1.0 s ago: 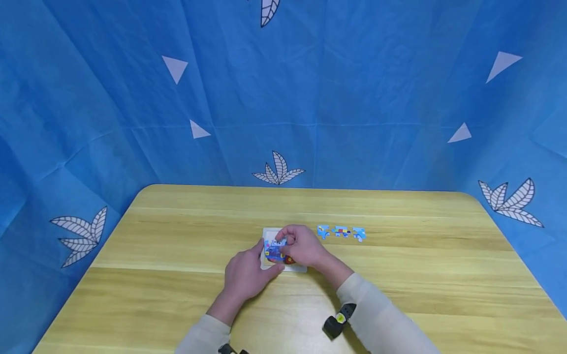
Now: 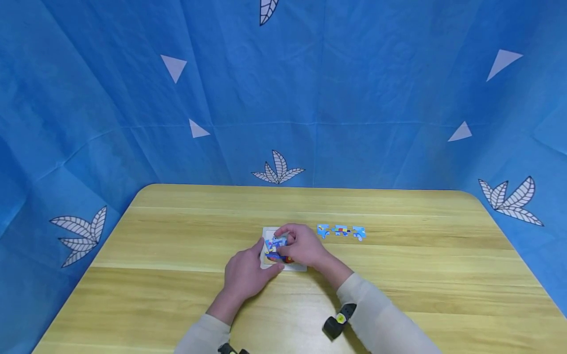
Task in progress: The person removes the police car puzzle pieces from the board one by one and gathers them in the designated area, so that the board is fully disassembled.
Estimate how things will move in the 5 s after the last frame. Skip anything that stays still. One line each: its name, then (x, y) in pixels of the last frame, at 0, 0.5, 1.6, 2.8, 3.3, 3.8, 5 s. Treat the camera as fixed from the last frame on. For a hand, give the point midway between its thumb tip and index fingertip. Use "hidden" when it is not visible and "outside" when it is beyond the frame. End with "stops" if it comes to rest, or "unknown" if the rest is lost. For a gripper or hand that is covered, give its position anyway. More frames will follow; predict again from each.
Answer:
blue puzzle piece with left eye: (275, 244) (275, 243) (276, 245) (315, 250) (326, 250) stops
right hand: (278, 242) (276, 243) (278, 245) (317, 250) (328, 248) (327, 248) (316, 253)

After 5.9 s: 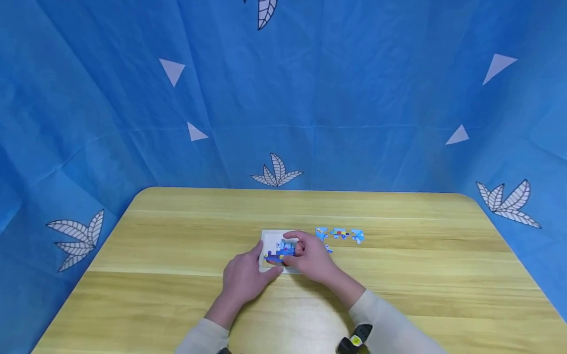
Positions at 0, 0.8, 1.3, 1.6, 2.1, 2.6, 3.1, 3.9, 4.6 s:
blue puzzle piece with eye and yellow headlight: (283, 249) (283, 249) (283, 248) (283, 248) (283, 248) (285, 249) (285, 250) (287, 251) (301, 262)
right hand: (285, 247) (285, 250) (285, 249) (286, 249) (285, 250) (288, 250) (288, 250) (287, 250) (305, 262)

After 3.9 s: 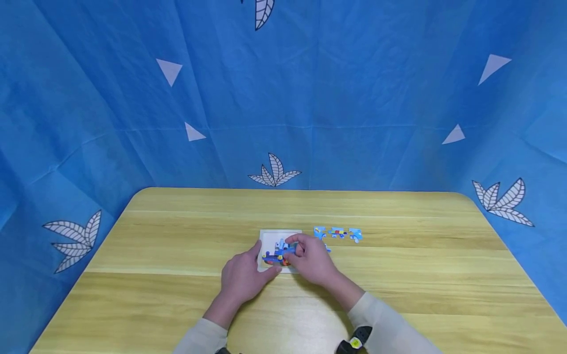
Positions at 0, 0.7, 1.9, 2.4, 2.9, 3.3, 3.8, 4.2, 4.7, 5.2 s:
blue puzzle piece with eye and yellow headlight: (285, 251) (299, 261) (341, 253) stops
right hand: (285, 249) (304, 261) (345, 253) (344, 251) (344, 251) (343, 251) (322, 262) (307, 260) (296, 250) (296, 251)

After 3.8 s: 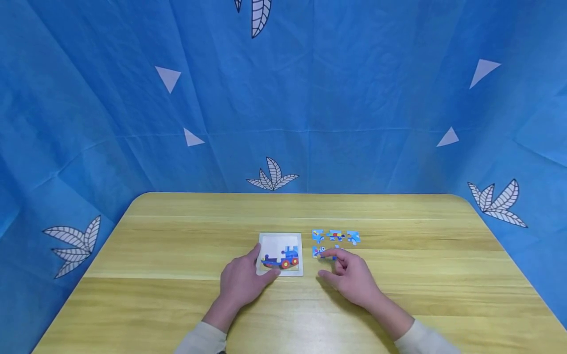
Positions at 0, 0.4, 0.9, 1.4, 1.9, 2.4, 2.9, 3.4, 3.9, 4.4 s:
blue puzzle piece with car side windows: (291, 252) (291, 252) (291, 252) (291, 252) (291, 253) (291, 255) (288, 259) (292, 263) (310, 278) (336, 274)
right hand: (320, 264) (305, 262) (294, 253) (294, 253) (295, 256) (297, 257) (294, 260) (296, 266) (316, 278) (342, 273)

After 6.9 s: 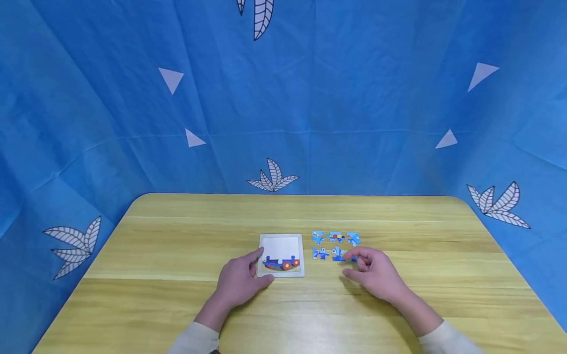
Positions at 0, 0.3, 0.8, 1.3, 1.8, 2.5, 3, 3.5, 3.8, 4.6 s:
right hand: (343, 264) (321, 264) (291, 260) (275, 259) (273, 260) (276, 261) (274, 262) (276, 262) (272, 262) (276, 259)

